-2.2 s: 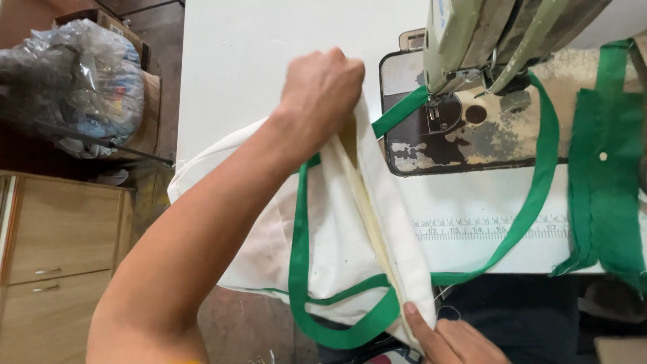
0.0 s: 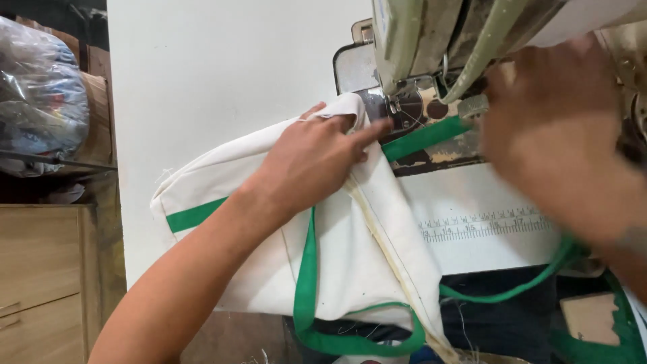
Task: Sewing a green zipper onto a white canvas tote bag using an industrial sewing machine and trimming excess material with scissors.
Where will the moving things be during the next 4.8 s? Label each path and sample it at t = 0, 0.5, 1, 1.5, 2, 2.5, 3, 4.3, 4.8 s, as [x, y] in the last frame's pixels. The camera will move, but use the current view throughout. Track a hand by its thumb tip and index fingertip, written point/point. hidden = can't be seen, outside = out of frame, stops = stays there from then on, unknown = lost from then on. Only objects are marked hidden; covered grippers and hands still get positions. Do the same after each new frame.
white canvas tote bag with green handles: [308, 227] [302, 228] [288, 225] [290, 236] [284, 245] [279, 246] [278, 242] [292, 230] [287, 228]
left hand: [362, 149]/[391, 127] [314, 132]/[360, 109] [342, 281]/[362, 253] [315, 245]/[269, 225] [362, 223]/[352, 141] [348, 220]/[356, 139] [339, 168]/[367, 156] [361, 155]/[366, 143] [359, 145]/[382, 143]
right hand: [510, 112]/[526, 138] [373, 245]/[357, 187] [367, 251]/[362, 163] [370, 252]/[367, 163] [371, 257]/[362, 170] [377, 277]/[374, 217] [396, 282]/[397, 256] [414, 253]/[411, 253] [381, 222]/[398, 199]

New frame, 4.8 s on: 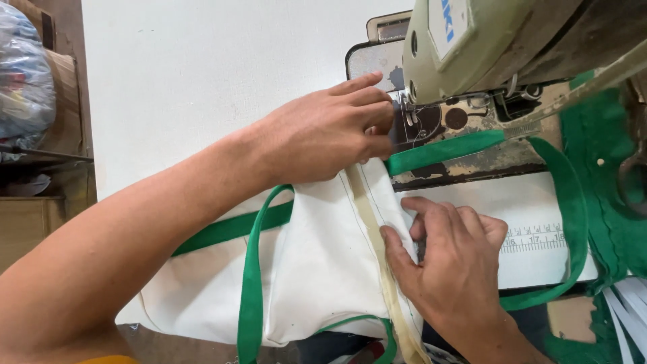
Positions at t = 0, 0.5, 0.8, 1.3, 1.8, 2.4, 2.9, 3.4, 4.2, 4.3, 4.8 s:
white canvas tote bag with green handles: [288, 238] [275, 243] [272, 244] [260, 250] [250, 250] [246, 262] [311, 208] [313, 216] [323, 212] [324, 216] [327, 220]
large dark metal scissors: [635, 157] [635, 157] [635, 157] [635, 157] [635, 157] [635, 157] [635, 157] [635, 157] [635, 157] [635, 157] outside
left hand: [368, 150]/[392, 149] [347, 165]/[350, 169] [336, 165]/[343, 168] [333, 152]/[318, 170] [331, 219]/[287, 205] [328, 213]/[317, 166] [403, 150]/[395, 98] [413, 151]/[395, 98] [406, 222]/[413, 155] [404, 218]/[425, 156] [416, 225]/[430, 177]
right hand: [389, 233]/[406, 209] [388, 269]/[368, 238] [385, 272]/[367, 245] [366, 273]/[350, 245] [361, 283]/[349, 247] [343, 265]/[328, 208] [419, 212]/[408, 146] [429, 213]/[415, 148] [441, 216]/[421, 169] [447, 221]/[425, 177] outside

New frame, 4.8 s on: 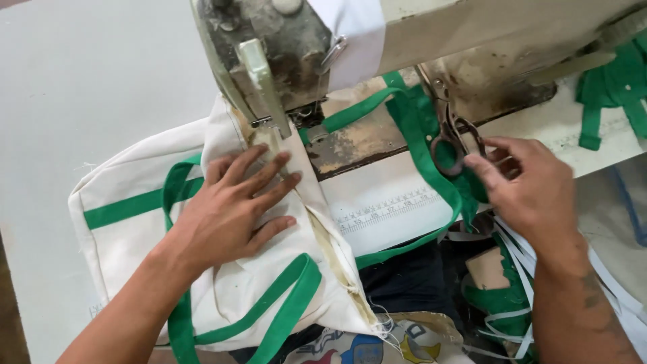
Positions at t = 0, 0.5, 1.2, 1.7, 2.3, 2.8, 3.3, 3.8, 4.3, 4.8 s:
white canvas tote bag with green handles: [217, 227] [226, 228] [226, 234] [222, 236] [210, 244] [219, 228] [222, 227] [216, 224] stops
green zipper panel: [430, 142] [438, 135] [438, 133] [501, 125] [296, 221] [294, 215] [296, 215] [297, 213] stops
left hand: [293, 217]/[300, 176] [286, 263]/[264, 235] [280, 185]/[261, 156] [250, 191]/[237, 186] [270, 184]/[245, 179] [274, 180]/[268, 160] [280, 186]/[275, 151] [283, 185]/[272, 145] stops
right hand: [471, 154]/[487, 134] [455, 134]/[456, 113] [416, 164]/[446, 131] [522, 122]/[530, 112] [344, 259]/[283, 218] [311, 209]/[281, 171] [323, 181]/[334, 180] [298, 203]/[301, 184] [306, 189]/[292, 157] [304, 189]/[288, 153]

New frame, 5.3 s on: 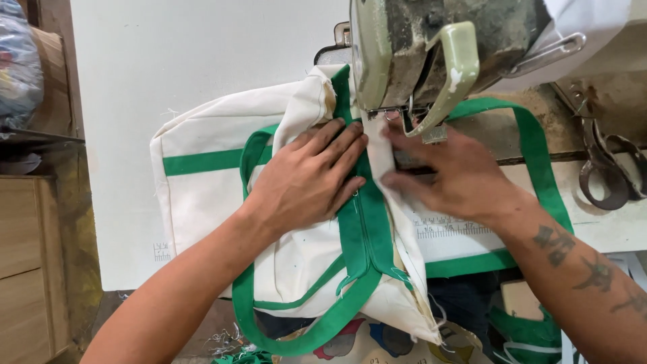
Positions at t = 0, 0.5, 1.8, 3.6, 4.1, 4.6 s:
left hand: [366, 182]/[365, 137] [366, 182]/[367, 138] [371, 179]/[378, 138] [372, 202]/[377, 169] stops

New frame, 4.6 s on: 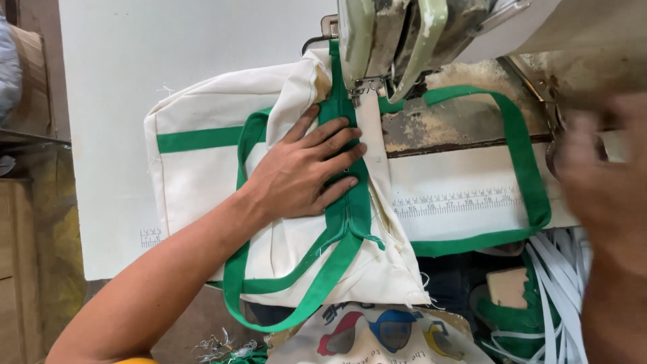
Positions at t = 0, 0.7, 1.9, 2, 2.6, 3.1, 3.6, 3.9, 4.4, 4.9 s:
white canvas tote bag with green handles: [278, 182] [284, 180] [284, 182] [282, 180] [281, 184] [281, 204] [281, 220] [288, 215] [288, 217] [274, 205]
green zipper panel: [346, 164] [348, 165] [349, 168] [347, 166] [347, 168] [341, 189] [364, 180] [388, 238] stops
left hand: [356, 181]/[363, 151] [360, 180]/[366, 150] [361, 181]/[361, 155] [358, 180]/[365, 151] [360, 183]/[366, 150] [304, 286]/[295, 233] [320, 224]/[334, 218] outside/[373, 306] [344, 331]/[351, 328] outside/[307, 320]
right hand: [581, 118]/[607, 100] [398, 169]/[409, 192] [418, 107]/[419, 91] [456, 88]/[476, 67] [426, 94]/[429, 87] [404, 282]/[398, 216] outside/[375, 343] [426, 297]/[423, 276] [404, 286]/[412, 299] [379, 293]/[373, 270]

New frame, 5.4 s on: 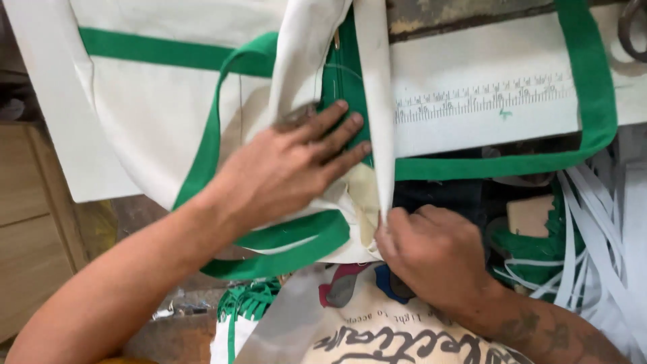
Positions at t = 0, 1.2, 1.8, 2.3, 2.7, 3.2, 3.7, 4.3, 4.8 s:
white canvas tote bag with green handles: [243, 111] [234, 92] [229, 92] [232, 86] [232, 89] [241, 62] [230, 41] [237, 69] [243, 75]
green zipper panel: [347, 86] [337, 80] [334, 60] [330, 48] [330, 47] [329, 12] outside [352, 39] [348, 40]
left hand: [325, 166]/[363, 137] [329, 42]/[332, 30] [366, 113]/[359, 45] [358, 112]/[360, 41] [351, 116]/[361, 59] [341, 79]/[356, 14] [369, 232]/[372, 157] [414, 193]/[399, 150] [338, 139]/[368, 91]
right hand: [381, 213]/[406, 237] [395, 216]/[395, 221] [395, 221]/[402, 220] [363, 90]/[351, 9] [365, 95]/[351, 26] [364, 61]/outside [357, 35]/outside [402, 164]/[410, 168] [400, 179]/[414, 171]

